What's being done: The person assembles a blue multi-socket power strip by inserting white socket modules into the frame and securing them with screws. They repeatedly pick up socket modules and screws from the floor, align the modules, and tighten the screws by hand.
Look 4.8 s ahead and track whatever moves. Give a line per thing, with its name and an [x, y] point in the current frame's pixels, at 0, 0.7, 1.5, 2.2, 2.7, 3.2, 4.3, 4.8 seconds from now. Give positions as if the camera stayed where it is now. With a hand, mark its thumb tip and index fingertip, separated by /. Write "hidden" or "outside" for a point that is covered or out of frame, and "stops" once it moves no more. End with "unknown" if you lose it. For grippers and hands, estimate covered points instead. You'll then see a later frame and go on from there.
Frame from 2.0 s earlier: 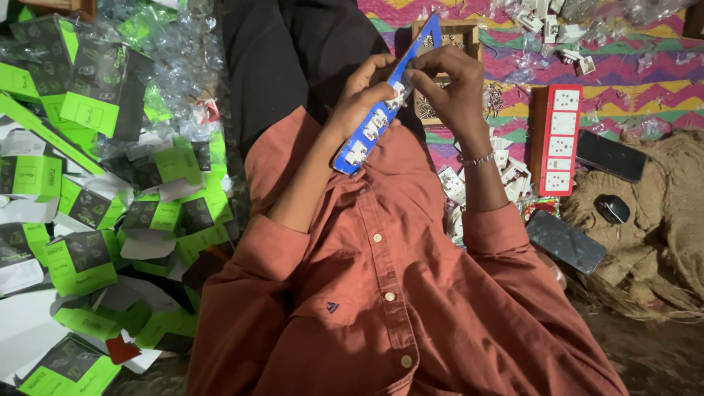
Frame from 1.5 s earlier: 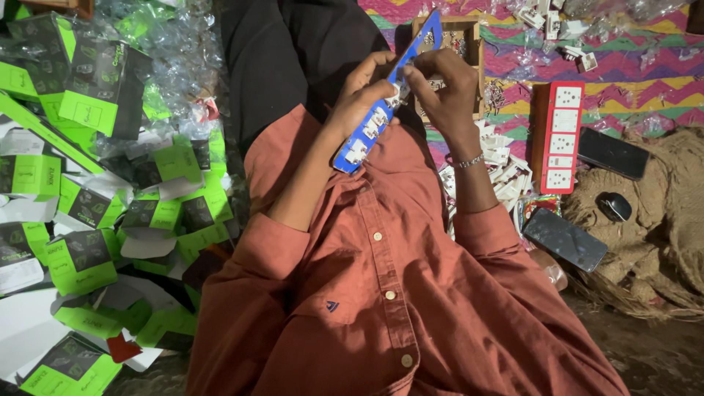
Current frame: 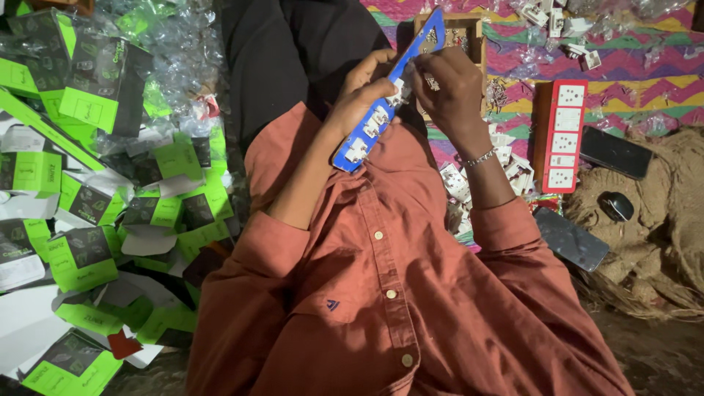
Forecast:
blue power strip faceplate with white sockets: [387, 91] [387, 92] [419, 91] [409, 95] [405, 99] [401, 93] [377, 71] [377, 74]
left hand: [392, 87]/[399, 59] [394, 84]/[402, 56] [432, 123]/[447, 80] [423, 128]/[436, 85] [420, 132]/[433, 86] [420, 120]/[429, 78] [391, 89]/[390, 50] [392, 90]/[390, 51]
right hand: [414, 67]/[418, 62] [412, 70]/[412, 67] [452, 108]/[445, 99] [447, 111]/[440, 109] [451, 104]/[454, 103] [438, 89]/[438, 91] unknown

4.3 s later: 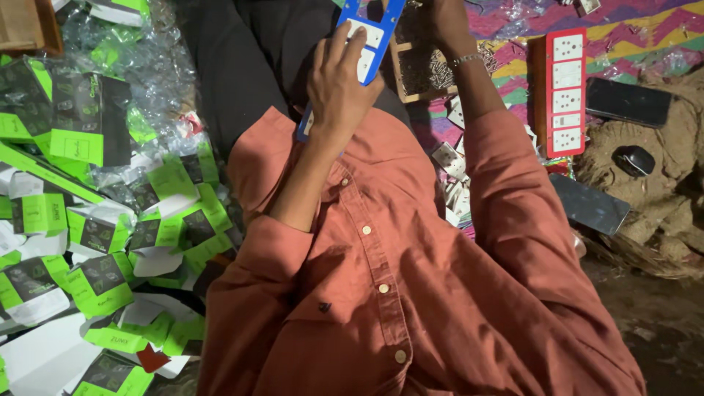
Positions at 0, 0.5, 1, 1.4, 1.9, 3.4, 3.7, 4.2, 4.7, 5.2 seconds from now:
blue power strip faceplate with white sockets: [352, 57] [353, 60] [358, 61] [361, 60] [361, 58] [363, 56] [368, 54] [388, 68] stops
left hand: [370, 74]/[361, 33] [371, 74]/[361, 34] [385, 72]/[371, 34] [390, 69]/[377, 33] [391, 76]/[382, 37] [385, 76]/[388, 38] [382, 67]/[379, 24] [390, 68]/[393, 29] stops

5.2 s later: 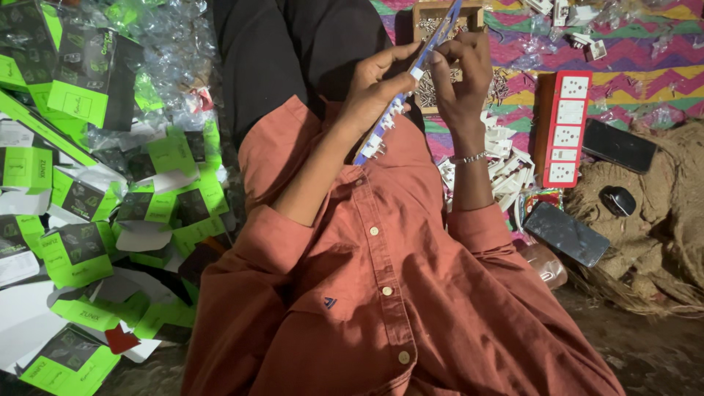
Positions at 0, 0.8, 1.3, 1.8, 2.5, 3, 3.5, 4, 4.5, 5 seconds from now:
blue power strip faceplate with white sockets: [408, 81] [408, 84] [407, 84] [405, 84] [413, 82] [384, 84] [381, 83] [381, 84] stops
left hand: [413, 78]/[420, 45] [415, 78]/[422, 46] [413, 78]/[419, 53] [410, 76]/[416, 45] [421, 95]/[425, 56] [392, 74]/[399, 44] [386, 71]/[393, 45] [386, 72]/[393, 44] [389, 73]/[395, 46] [392, 77]/[397, 50]
right hand: [435, 55]/[440, 54] [432, 54]/[439, 50] [439, 51]/[443, 46] [429, 57]/[432, 51] [442, 62]/[441, 62] [416, 50]/[417, 47] [411, 61]/[415, 52] [410, 59]/[411, 50] [410, 53]/[416, 48] [413, 53]/[419, 54]

